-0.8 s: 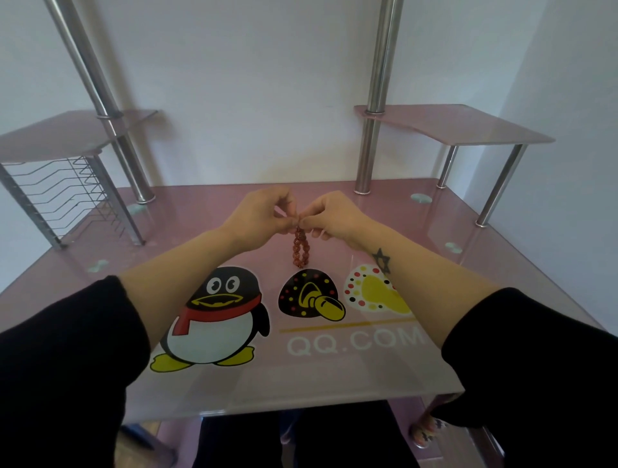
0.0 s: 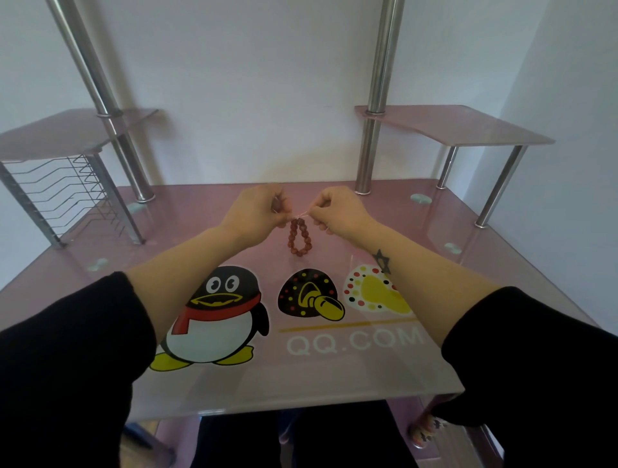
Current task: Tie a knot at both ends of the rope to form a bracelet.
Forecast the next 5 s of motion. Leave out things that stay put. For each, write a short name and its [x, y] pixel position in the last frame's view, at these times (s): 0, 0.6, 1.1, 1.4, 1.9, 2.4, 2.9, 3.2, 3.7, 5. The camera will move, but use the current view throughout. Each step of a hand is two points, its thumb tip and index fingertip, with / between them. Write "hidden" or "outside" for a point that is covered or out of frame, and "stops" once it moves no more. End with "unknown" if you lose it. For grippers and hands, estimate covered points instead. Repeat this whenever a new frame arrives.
red-brown bead bracelet: [299, 236] [310, 235] [311, 240] [322, 244] [311, 233] [311, 227] [308, 233] [306, 223] [312, 219] [289, 240]
left hand: [289, 214]/[287, 213] [275, 220]/[278, 215] [287, 215]/[290, 209] [295, 208]/[292, 208] [301, 221]/[302, 213] [275, 199]/[269, 200] [309, 217]/[305, 208] [289, 209]/[298, 208] [298, 211]/[305, 222] [279, 223]/[287, 224]
right hand: [314, 210]/[314, 216] [332, 210]/[336, 216] [309, 217]/[309, 218] [310, 219]/[311, 221] [312, 219]/[313, 205] [309, 219]/[307, 218] [305, 210]/[304, 220] [313, 230]/[312, 210] [319, 203]/[315, 201] [298, 228]/[296, 238]

